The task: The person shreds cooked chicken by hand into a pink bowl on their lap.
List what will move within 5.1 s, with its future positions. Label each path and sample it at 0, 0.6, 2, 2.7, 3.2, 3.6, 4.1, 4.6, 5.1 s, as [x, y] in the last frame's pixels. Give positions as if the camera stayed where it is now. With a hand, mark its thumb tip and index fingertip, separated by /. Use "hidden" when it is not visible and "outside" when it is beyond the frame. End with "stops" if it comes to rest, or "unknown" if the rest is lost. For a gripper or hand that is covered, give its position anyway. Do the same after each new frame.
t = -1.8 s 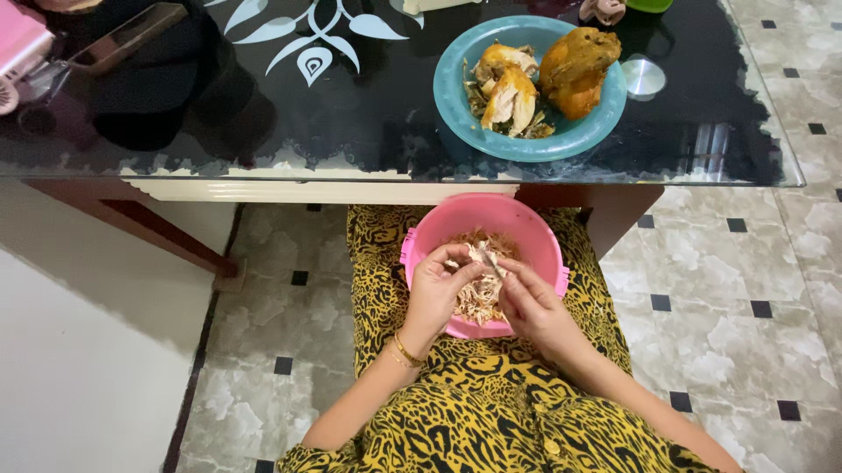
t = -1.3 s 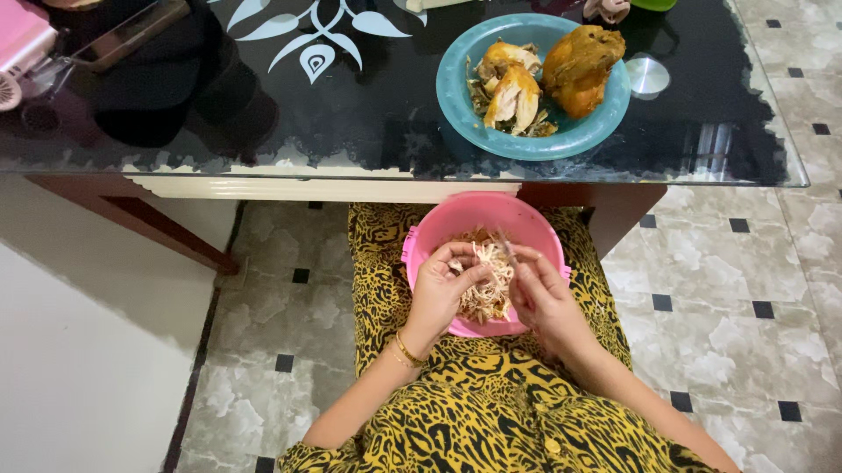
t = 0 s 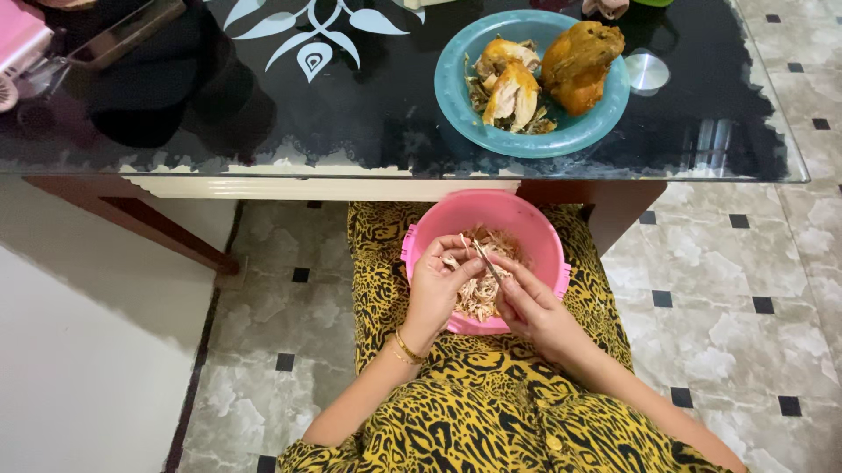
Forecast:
small knife with pink handle: [497, 277] [508, 275] [513, 256] [516, 267] [505, 277] [520, 262] [516, 268] stops
small strip of white chicken meat: [464, 255] [459, 258] [465, 266] [480, 266] [475, 262] [477, 269] [476, 262] stops
left hand: [476, 262]/[468, 244] [480, 267]/[465, 240] [476, 274]/[461, 257] [491, 270]/[495, 267] [488, 264]/[490, 265] [488, 277]/[476, 278] [478, 272]/[478, 267] [484, 265]/[482, 253] [483, 265]/[477, 246]
right hand: [506, 286]/[488, 259] [513, 277]/[496, 255] [526, 269]/[510, 254] [524, 270]/[508, 256] [516, 284]/[498, 261] [529, 269]/[512, 247] [525, 273]/[508, 256] stops

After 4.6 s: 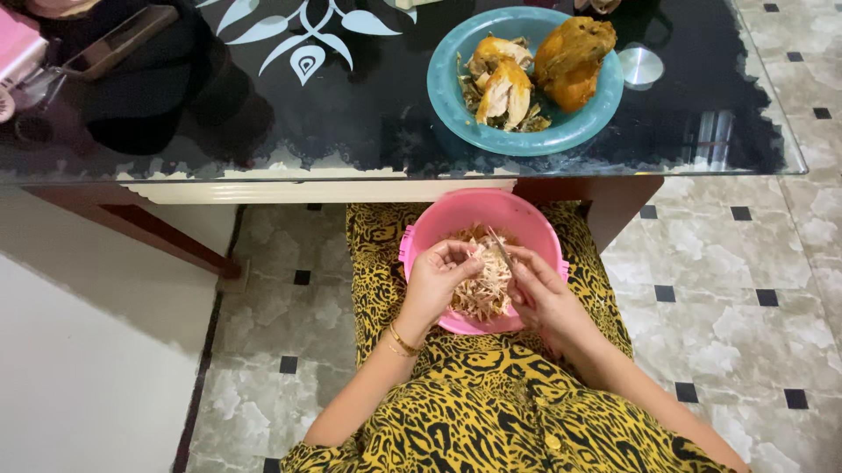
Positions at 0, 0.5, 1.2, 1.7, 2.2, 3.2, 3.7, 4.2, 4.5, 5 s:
small knife with pink handle: [510, 267] [509, 263] [526, 265] [531, 262] [532, 259] [559, 132] [532, 95] [548, 90] [563, 82] [573, 73]
large chicken chunk with exposed white meat: [505, 93] [505, 93] [505, 93] [505, 93] [505, 93] [519, 70] [510, 53] [509, 46] [503, 48] [517, 40]
left hand: [479, 262]/[477, 250] [479, 262]/[472, 243] [479, 248]/[475, 236] [479, 258]/[491, 231] [498, 253]/[496, 233] [511, 68]/[494, 66] [506, 57]/[487, 54] [502, 66]/[488, 39] [502, 66]/[485, 52] [506, 65]/[502, 36]
right hand: [517, 268]/[503, 250] [518, 267]/[502, 250] [535, 262]/[521, 252] [539, 259]/[524, 251] [543, 260]/[528, 249] [569, 111]/[561, 85] [541, 79]/[541, 60] [551, 70]/[538, 44] [564, 65]/[540, 56] [583, 64]/[559, 65]

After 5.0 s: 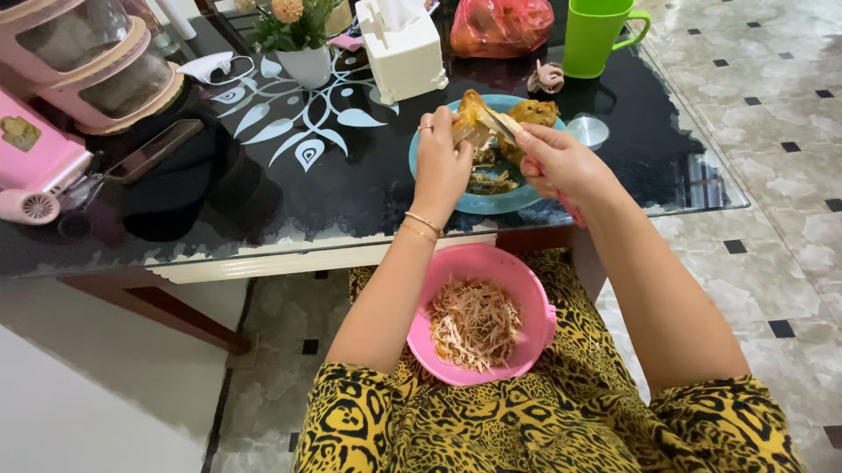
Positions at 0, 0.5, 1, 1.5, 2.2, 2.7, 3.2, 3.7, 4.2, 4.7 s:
small knife with pink handle: [516, 142] [555, 145] [545, 196] [503, 268] [495, 285] [483, 288] [485, 281] [509, 235] [505, 182] [472, 291]
large chicken chunk with exposed white meat: [468, 121] [474, 126] [478, 137] [467, 140] stops
small chicken piece with yellow edge: [501, 124] [528, 124] [508, 153] [475, 244] [468, 263] [448, 261] [443, 257] [447, 264] [441, 261] [449, 266]
left hand: [462, 140]/[455, 120] [461, 146]/[460, 123] [489, 170]/[479, 142] [471, 252]/[473, 242] [462, 267]/[475, 248] [461, 272]/[456, 260] [461, 265]/[462, 255] [465, 275]/[463, 269] [447, 270]/[453, 257] [457, 278]/[458, 271]
right hand: [521, 135]/[505, 136] [548, 134]/[535, 130] [553, 170]/[518, 174] [513, 264]/[491, 233] [505, 270]/[479, 244] [486, 292]/[470, 258] [491, 282]/[471, 256] [514, 239]/[507, 206] [510, 190]/[517, 152] [477, 293]/[458, 269]

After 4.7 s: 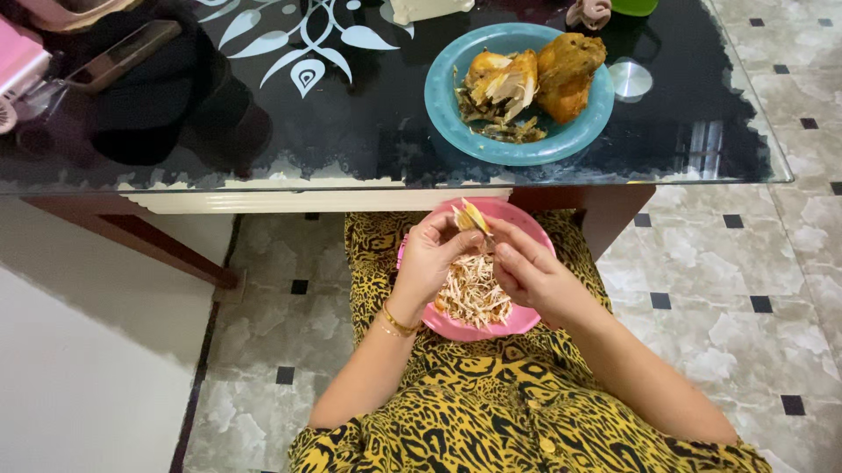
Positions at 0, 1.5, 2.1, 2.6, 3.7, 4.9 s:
small knife with pink handle: [493, 248] [499, 261] [501, 261] [493, 264] [494, 270] [503, 265]
small chicken piece with yellow edge: [470, 219] [469, 236] [475, 241] [459, 244] [458, 244] [455, 250]
left hand: [477, 234]/[478, 225] [480, 248]/[479, 238] [476, 247]/[481, 240] [471, 249]/[473, 239] [468, 248]/[472, 235] [475, 253]/[481, 253]
right hand: [500, 251]/[479, 224] [510, 265]/[492, 241] [516, 264]/[496, 246] [500, 270]/[482, 245] [505, 276]/[486, 255] [507, 266]/[490, 240]

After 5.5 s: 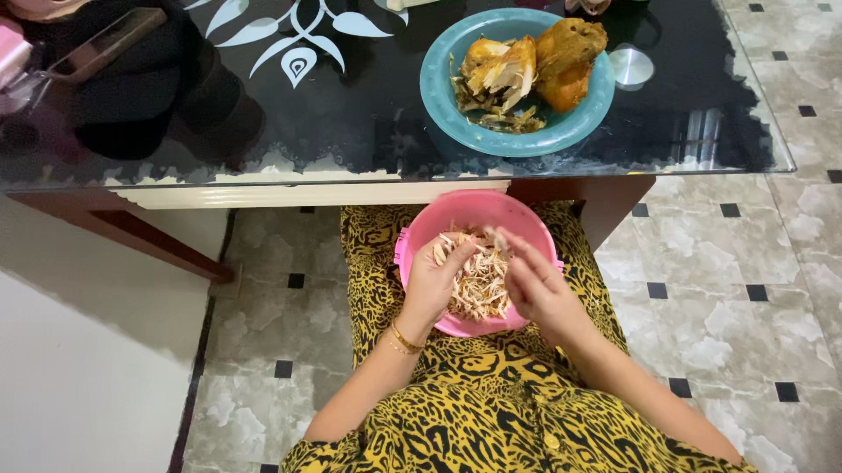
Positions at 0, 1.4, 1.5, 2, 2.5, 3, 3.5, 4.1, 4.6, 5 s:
small knife with pink handle: [508, 261] [496, 261] [510, 257] [495, 263] [506, 256] [492, 269] [492, 268] [494, 265] [497, 259] [504, 258]
right hand: [515, 263]/[499, 237] [504, 270]/[486, 245] [511, 257]/[494, 236] [508, 268]/[491, 244] [509, 258]/[494, 237] [503, 271]/[486, 246] [499, 273]/[482, 246] [505, 269]/[487, 243] [502, 266]/[486, 242] [509, 262]/[492, 240]

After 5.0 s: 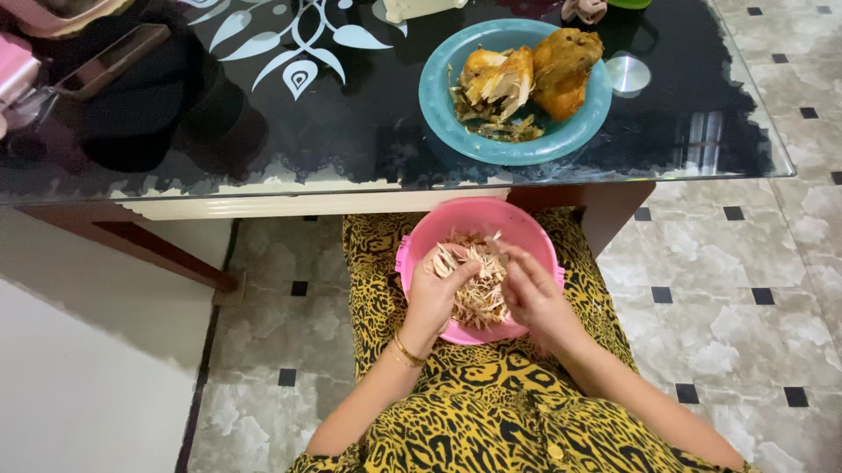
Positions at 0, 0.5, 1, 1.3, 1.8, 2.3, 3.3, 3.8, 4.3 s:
small knife with pink handle: [505, 265] [490, 275] [501, 271] [490, 273] [494, 275] [499, 267] [492, 276] [516, 259] [503, 269]
left hand: [475, 264]/[470, 257] [473, 261]/[465, 253] [474, 264]/[469, 254] [472, 259]/[468, 250] [473, 263]/[466, 254] [474, 266]/[466, 258] [472, 262]/[465, 252] [460, 258]/[450, 253] [474, 264]/[466, 251]
right hand: [510, 269]/[493, 248] [501, 281]/[483, 257] [503, 274]/[486, 250] [499, 282]/[481, 255] [504, 281]/[487, 256] [505, 276]/[487, 254] [503, 279]/[486, 255] [525, 264]/[512, 247] [511, 273]/[494, 255]

